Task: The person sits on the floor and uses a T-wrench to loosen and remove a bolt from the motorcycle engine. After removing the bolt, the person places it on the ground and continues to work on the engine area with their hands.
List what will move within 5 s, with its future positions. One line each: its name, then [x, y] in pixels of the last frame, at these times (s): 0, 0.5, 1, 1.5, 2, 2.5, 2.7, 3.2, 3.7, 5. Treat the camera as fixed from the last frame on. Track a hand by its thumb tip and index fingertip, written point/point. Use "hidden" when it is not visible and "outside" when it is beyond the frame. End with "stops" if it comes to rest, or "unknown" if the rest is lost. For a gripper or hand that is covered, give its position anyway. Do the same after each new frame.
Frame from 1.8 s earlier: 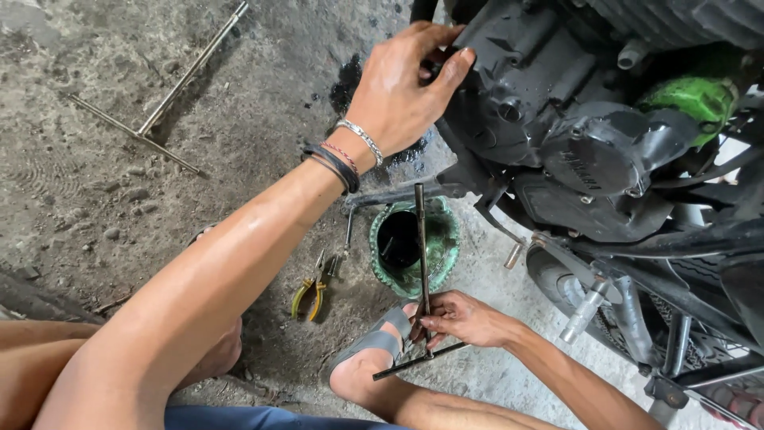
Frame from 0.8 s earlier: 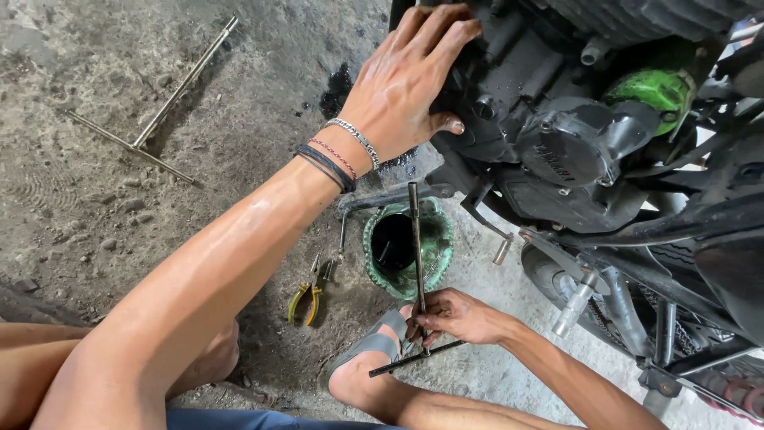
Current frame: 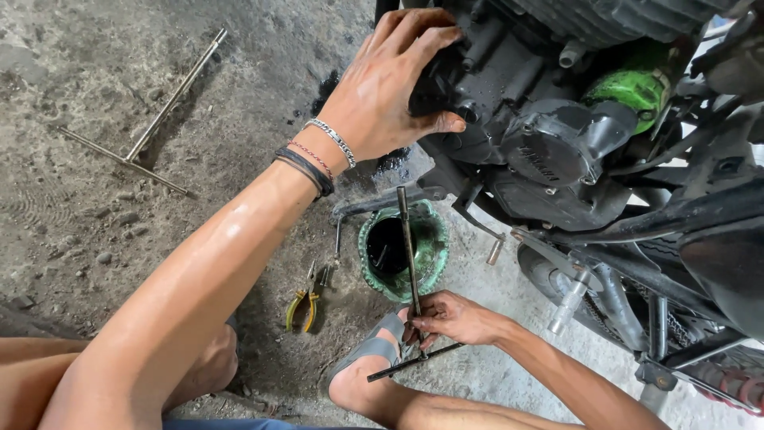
metal T-handle socket wrench: [413, 282] [412, 281] [408, 274] [389, 206] [366, 168] [379, 179] [374, 168] [312, 164] [313, 166] [291, 147]
left hand: [475, 122]/[460, 34] [488, 127]/[475, 37] [483, 109]/[461, 46] [418, 28]/[376, 20] [306, 397]/[299, 266] [298, 326]/[307, 290] [299, 334]/[294, 266] [219, 362]/[208, 260] [212, 320]/[208, 267] unknown
right hand: [410, 324]/[403, 332] [410, 323]/[404, 332] [408, 322]/[405, 329] [364, 274]/[367, 283] [323, 226]/[313, 221] [345, 217]/[333, 203] [346, 211]/[329, 195] [273, 202]/[268, 208] [265, 198]/[273, 202] [251, 201]/[264, 200]

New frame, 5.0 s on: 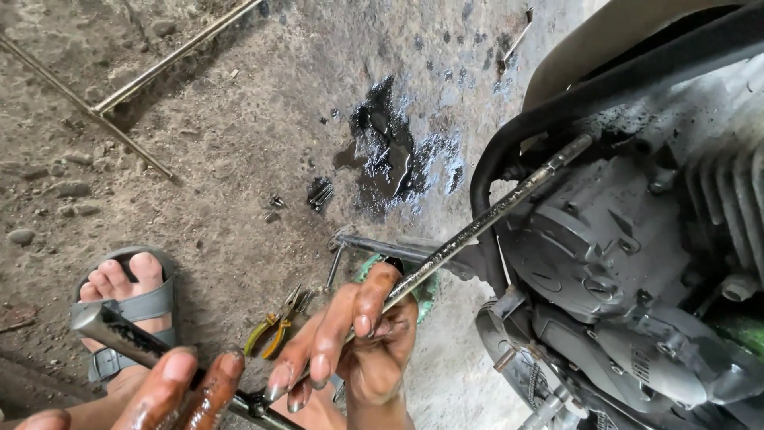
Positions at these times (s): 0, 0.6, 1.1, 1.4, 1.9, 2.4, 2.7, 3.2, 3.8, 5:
metal T-handle socket wrench: [424, 270] [414, 265] [416, 230] [436, 224] [442, 229] [449, 222] [469, 221] [455, 242] [454, 268] [481, 298]
right hand: [361, 342]/[363, 325] [358, 301]/[350, 294] [377, 276]/[386, 271] [369, 266]/[370, 267] [388, 264]/[388, 265] [398, 257]/[391, 260] [414, 249]/[404, 240] [415, 246]/[396, 238] [427, 268]/[412, 257] outside

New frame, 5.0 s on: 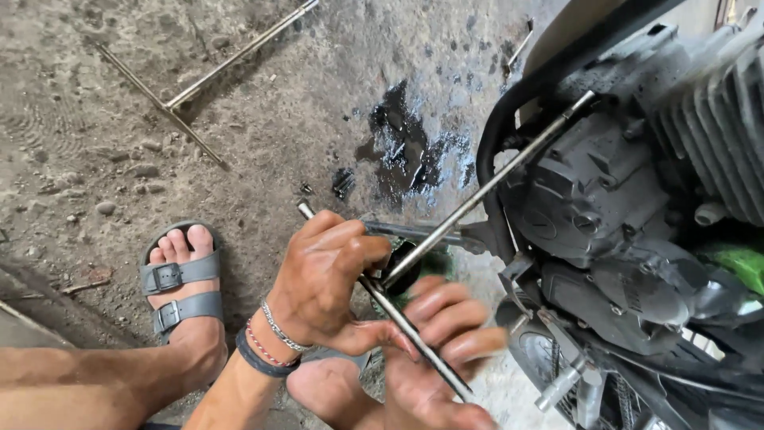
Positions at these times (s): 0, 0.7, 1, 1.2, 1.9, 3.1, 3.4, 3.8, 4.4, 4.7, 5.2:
metal T-handle socket wrench: [472, 202] [485, 202] [491, 191] [494, 198] [495, 195] [470, 198] [459, 188] [463, 196] [452, 181] [463, 177] [472, 182]
left hand: [397, 339]/[383, 254] [354, 289]/[340, 269] [349, 227]/[344, 263] [351, 230]/[354, 267] [347, 221]/[356, 265] [405, 281]/[393, 332] [390, 273]/[376, 327] [358, 251]/[364, 249] [334, 232]/[348, 296] [442, 411]/[418, 277] [376, 364]/[378, 251]
right hand: [482, 415]/[445, 350] [455, 378]/[409, 365] [468, 351]/[415, 360] [490, 353]/[433, 370] [476, 342]/[430, 367] [541, 234]/[519, 243] [459, 215]/[444, 171] [455, 205]/[449, 195] [438, 191]/[435, 171] [425, 184]/[432, 167] [454, 186]/[452, 177]

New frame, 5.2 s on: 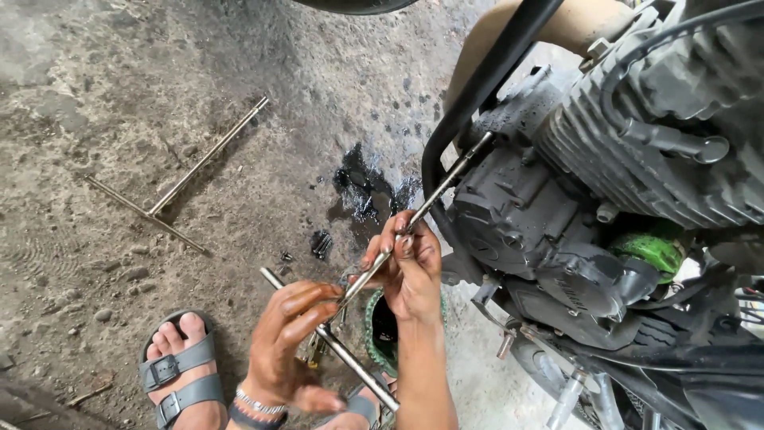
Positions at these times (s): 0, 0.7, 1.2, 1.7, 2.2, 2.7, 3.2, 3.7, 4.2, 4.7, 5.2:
metal T-handle socket wrench: [403, 232] [402, 230] [400, 239] [403, 239] [411, 243] [411, 246] [391, 227] stops
left hand: [340, 408]/[330, 307] [381, 353]/[372, 319] [349, 312]/[359, 293] unknown
right hand: [396, 236]/[394, 228] [400, 234]/[395, 223] [409, 231]/[404, 216] [416, 238]/[402, 227] [415, 240]/[408, 218] [424, 243]/[412, 226] [395, 225]/[394, 208] [399, 228]/[395, 215] [393, 223]/[392, 206] [402, 230]/[396, 215] [391, 230]/[394, 209]

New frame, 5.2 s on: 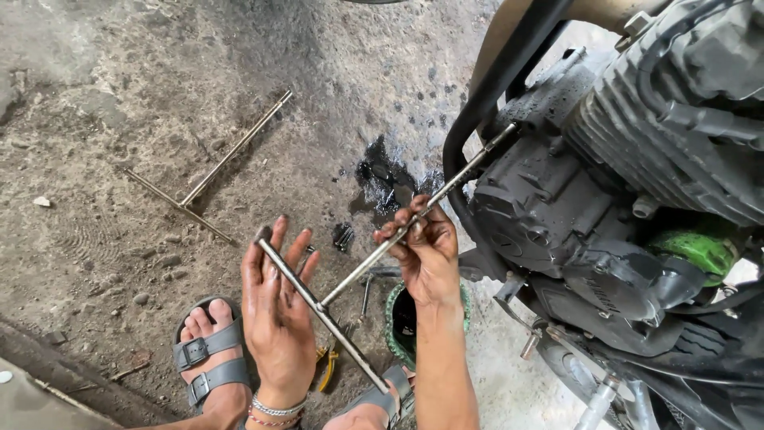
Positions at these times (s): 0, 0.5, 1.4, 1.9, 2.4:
metal T-handle socket wrench: [409, 223] [412, 226] [410, 223] [435, 241] [403, 252]
left hand: [267, 274]/[258, 233] [266, 287]/[283, 239] [264, 280]/[292, 240] [292, 286]/[312, 254] [263, 275]/[281, 308]
right hand: [408, 227]/[412, 205] [418, 225]/[416, 207] [408, 222]/[415, 203] [447, 202]/[442, 210] [427, 222]/[398, 195]

